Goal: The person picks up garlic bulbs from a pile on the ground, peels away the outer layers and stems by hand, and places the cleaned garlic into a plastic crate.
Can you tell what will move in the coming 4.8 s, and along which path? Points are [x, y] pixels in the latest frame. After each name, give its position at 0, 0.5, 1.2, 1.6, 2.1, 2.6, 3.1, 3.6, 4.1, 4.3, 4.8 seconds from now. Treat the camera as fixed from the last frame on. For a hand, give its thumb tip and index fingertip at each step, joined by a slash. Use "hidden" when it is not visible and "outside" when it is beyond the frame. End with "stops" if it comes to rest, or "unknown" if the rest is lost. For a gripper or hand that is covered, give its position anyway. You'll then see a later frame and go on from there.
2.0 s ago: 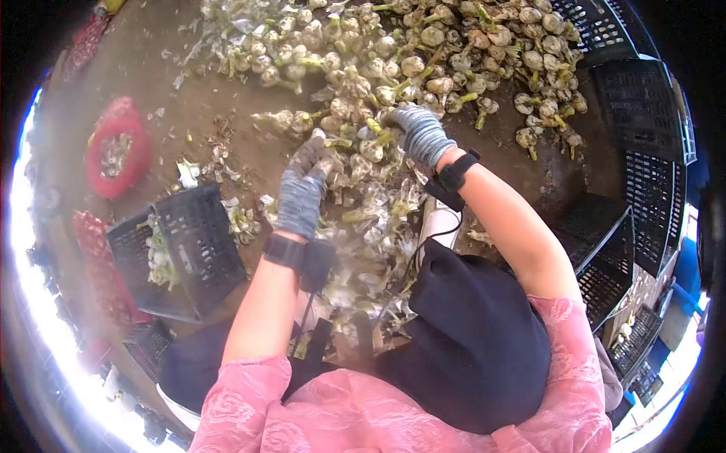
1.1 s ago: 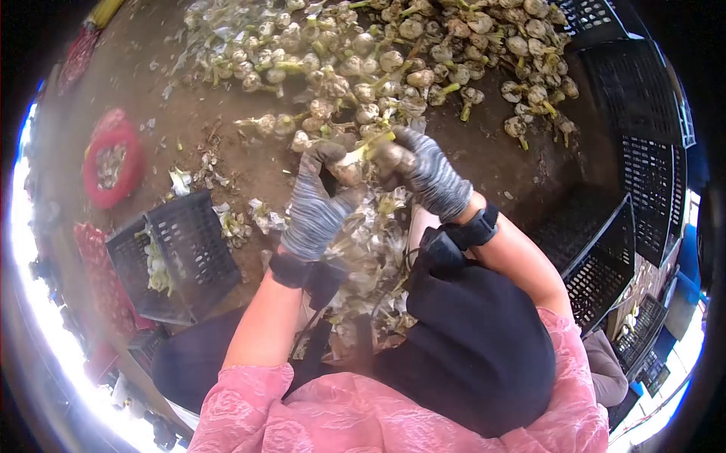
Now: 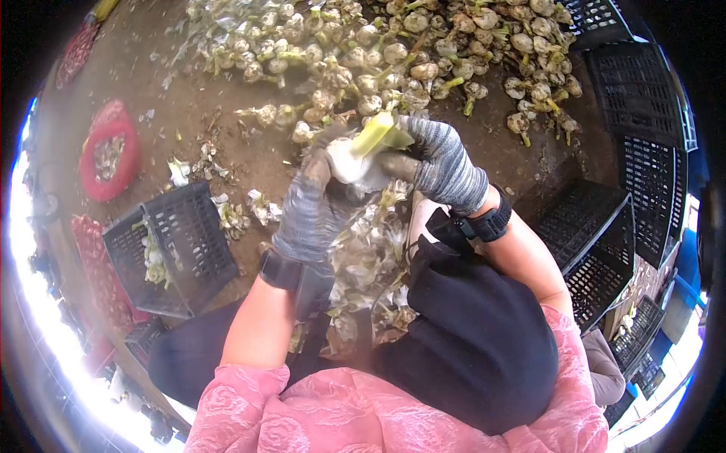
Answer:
garlic bulb with green stem: [352, 159] [333, 164] [318, 172] [330, 174] [340, 181] [323, 184] [123, 220] hidden hidden hidden hidden
garlic bulb with short stem: [475, 92] [475, 92] [475, 92] [475, 92] [475, 92] [475, 92] [475, 92] [474, 111] [362, 161] [360, 168] [346, 182]
left hand: [329, 157]/[348, 134] [351, 181]/[338, 141] [330, 196]/[331, 151] [350, 189]/[333, 151] [336, 185]/[337, 148] [311, 173]/[328, 148] [106, 229]/[109, 199] [251, 154]/[252, 141] [379, 181]/[359, 141] [375, 173]/[355, 148] [382, 203]/[344, 157]
right hand: [384, 158]/[378, 137] [380, 169]/[370, 157] [387, 180]/[370, 152] [356, 180]/[357, 155] [378, 149]/[377, 138] [353, 182]/[353, 164] [423, 132]/[423, 118] [470, 116]/[481, 97] [380, 163]/[382, 142] [366, 171]/[376, 140] [367, 180]/[354, 156]

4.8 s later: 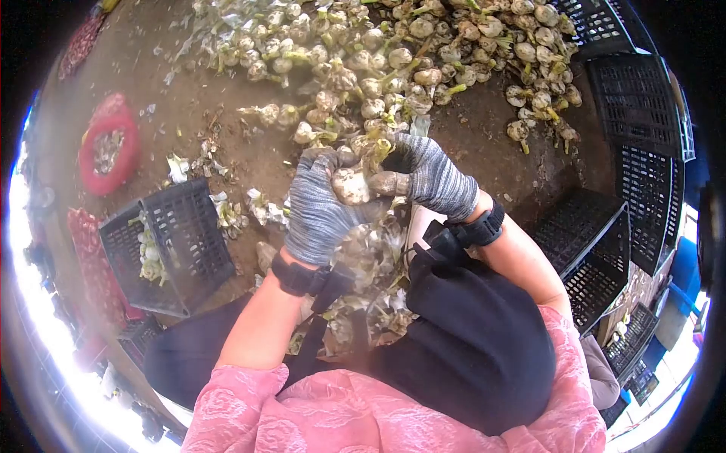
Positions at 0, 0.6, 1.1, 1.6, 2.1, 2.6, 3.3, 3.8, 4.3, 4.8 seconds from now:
garlic bulb with short stem: [353, 183] [342, 178] [342, 186] [344, 185] [337, 176] [344, 173] [342, 175] [336, 182] [227, 163] hidden
left hand: [386, 206]/[349, 159] [326, 162]/[360, 152] [349, 204]/[352, 162] [353, 210]/[340, 148] [343, 187]/[339, 151] [369, 199]/[341, 147] [375, 203]/[343, 149] [350, 206]/[339, 151] [184, 162]/[225, 141] [177, 174]/[184, 164]
right hand: [374, 182]/[361, 158] [380, 178]/[368, 166] [391, 153]/[380, 161] [382, 175]/[378, 141] [377, 163]/[376, 149] [362, 190]/[370, 154] [367, 189]/[372, 170] [381, 163]/[384, 153] [399, 161]/[398, 145] [508, 127]/[516, 127]

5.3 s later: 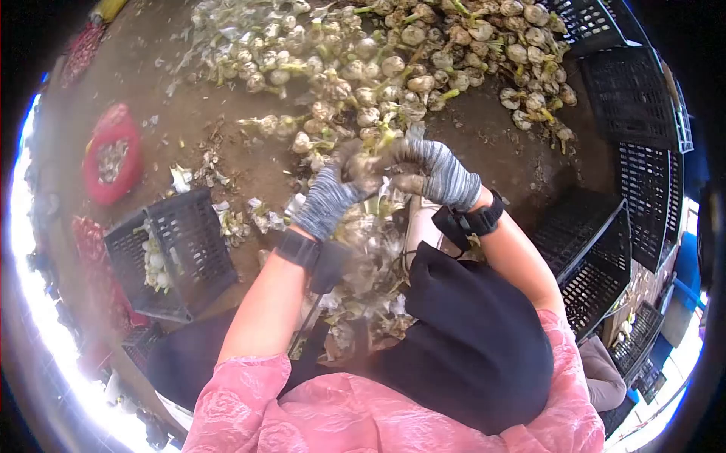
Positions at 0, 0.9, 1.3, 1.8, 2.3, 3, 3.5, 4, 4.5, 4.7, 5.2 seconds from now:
garlic bulb with long stem: [363, 168] [350, 179] [341, 183] [341, 178] [328, 184] [328, 180] [342, 197] [342, 193] [334, 190] [332, 189] [314, 194]
left hand: [375, 178]/[358, 144] [379, 197]/[350, 145] [378, 212]/[348, 152] [333, 186]/[357, 170] [339, 193]/[341, 159] [336, 202]/[329, 159] [357, 217]/[338, 158] [346, 222]/[341, 161] [341, 204]/[335, 160] [344, 204]/[334, 161] [297, 212]/[339, 170]
right hand: [400, 176]/[390, 157] [372, 179]/[369, 159] [379, 184]/[366, 166] [378, 179]/[375, 152] [391, 163]/[382, 156] [375, 181]/[372, 154] [382, 158]/[385, 145] [371, 205]/[370, 165] [373, 195]/[378, 177] [374, 193]/[378, 179] [381, 165]/[384, 151]

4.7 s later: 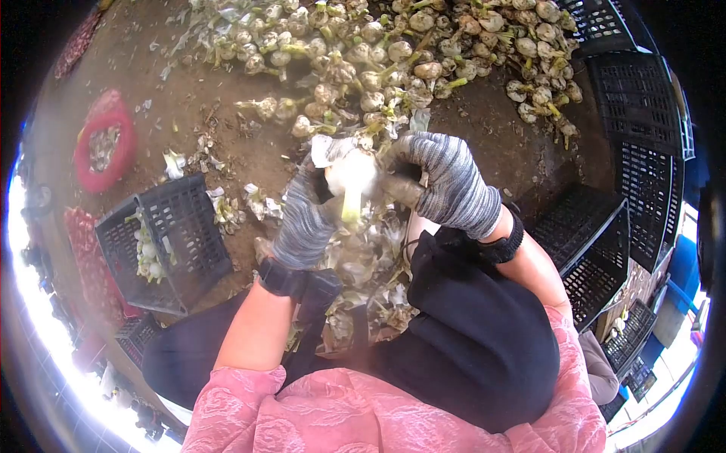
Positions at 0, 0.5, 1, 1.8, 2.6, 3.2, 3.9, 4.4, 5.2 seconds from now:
garlic bulb with long stem: [352, 176] [335, 179] [348, 182] [345, 183] [346, 188] [352, 187] [352, 179] stops
left hand: [354, 191]/[344, 145] [306, 200]/[349, 155] [373, 212]/[355, 151] [345, 213]/[347, 172] [368, 213]/[358, 161] [379, 220]/[359, 153] [372, 208]/[355, 154] [373, 212]/[352, 150] [374, 214]/[357, 158]
right hand: [388, 181]/[392, 166] [393, 151]/[396, 136] [376, 204]/[379, 168] [392, 162]/[393, 144] [382, 178]/[386, 165] [386, 191]/[384, 171] [384, 193]/[385, 150] [397, 167]/[389, 153] [374, 186]/[375, 169]

